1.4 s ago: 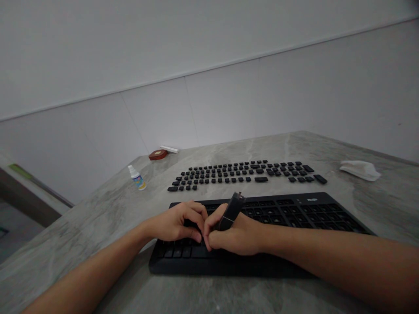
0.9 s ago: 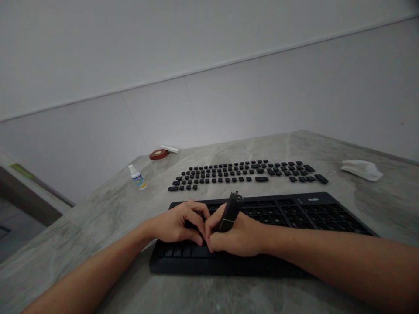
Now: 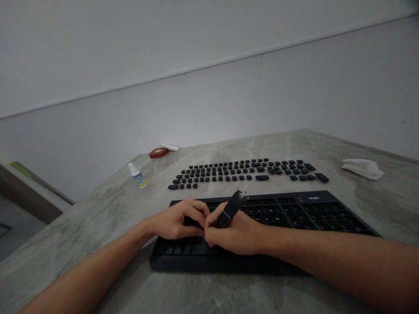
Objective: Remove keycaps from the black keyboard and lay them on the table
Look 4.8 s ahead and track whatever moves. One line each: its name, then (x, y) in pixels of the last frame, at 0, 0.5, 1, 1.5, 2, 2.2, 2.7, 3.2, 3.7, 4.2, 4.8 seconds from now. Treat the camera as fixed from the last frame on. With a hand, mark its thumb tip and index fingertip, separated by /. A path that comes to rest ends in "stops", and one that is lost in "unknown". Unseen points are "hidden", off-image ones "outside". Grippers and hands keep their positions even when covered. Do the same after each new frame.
black keycap puller tool: (230, 210) (227, 202) (231, 207) (233, 214) (231, 219) (229, 209) (230, 210) (235, 236) (239, 210) (256, 194) (257, 197)
left hand: (207, 234)/(207, 240) (203, 235)/(211, 240) (206, 233)/(210, 239) (206, 229)/(207, 238) (206, 226)/(206, 236) (207, 230)/(206, 235) (209, 246)/(208, 246) (206, 243)/(202, 251) (210, 243)/(210, 249) (203, 222)/(215, 210) (208, 240)/(209, 236)
right hand: (210, 239)/(211, 247) (208, 233)/(214, 240) (209, 234)/(213, 243) (210, 236)/(212, 247) (210, 244)/(224, 249) (211, 239)/(223, 243) (208, 236)/(219, 241) (208, 244)/(221, 252) (212, 234)/(225, 242) (222, 206)/(235, 218) (222, 208)/(236, 218)

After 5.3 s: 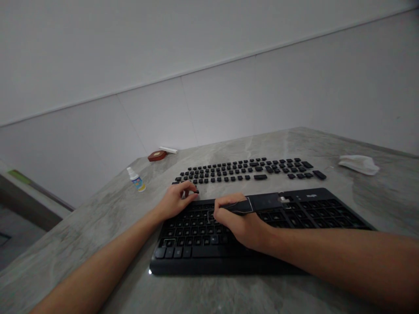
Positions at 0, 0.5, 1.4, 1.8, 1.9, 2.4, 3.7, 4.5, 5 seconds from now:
black keycap puller tool: (253, 205) (252, 206) (253, 209) (253, 210) (253, 210) (251, 205) (246, 227) (243, 222) (240, 213)
left hand: (196, 195)/(196, 194) (197, 193)/(196, 196) (201, 190)/(203, 187) (200, 189)/(203, 185) (200, 188)/(204, 184) (199, 184)/(203, 183) (205, 236)/(209, 236) (205, 234)/(209, 234) (204, 236)/(213, 236)
right hand: (217, 213)/(228, 222) (216, 215)/(226, 224) (214, 217)/(225, 227) (215, 218)/(226, 229) (215, 218)/(226, 229) (214, 215)/(224, 225) (219, 245)/(226, 255) (221, 243)/(227, 251) (219, 239)/(223, 247)

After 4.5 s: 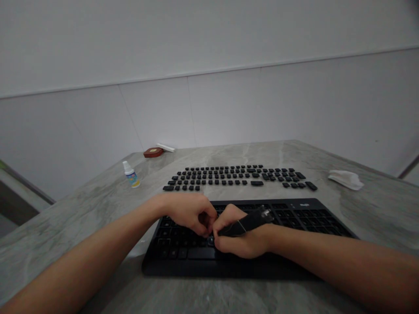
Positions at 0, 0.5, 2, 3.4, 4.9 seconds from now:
black keycap puller tool: (244, 225) (241, 217) (253, 263) (240, 217) (242, 196)
left hand: (203, 235)/(208, 236) (203, 237)/(211, 238) (215, 245)/(213, 239) (210, 241)/(217, 242) (216, 231)/(215, 238)
right hand: (221, 244)/(228, 253) (219, 241)/(223, 249) (221, 250)/(230, 255) (215, 240)/(226, 247) (224, 220)/(234, 225)

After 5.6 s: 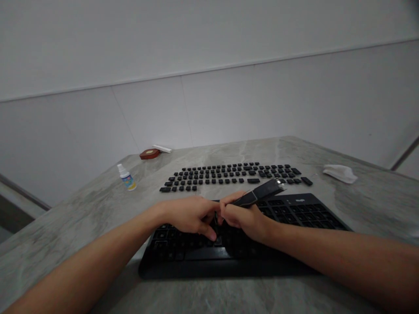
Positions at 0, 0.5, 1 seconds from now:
black keycap puller tool: (255, 195) (265, 188) (264, 192)
left hand: (214, 241)/(217, 228) (211, 216)/(213, 215) (203, 193)/(205, 195)
right hand: (225, 215)/(233, 225) (230, 201)/(244, 210) (229, 205)/(242, 215)

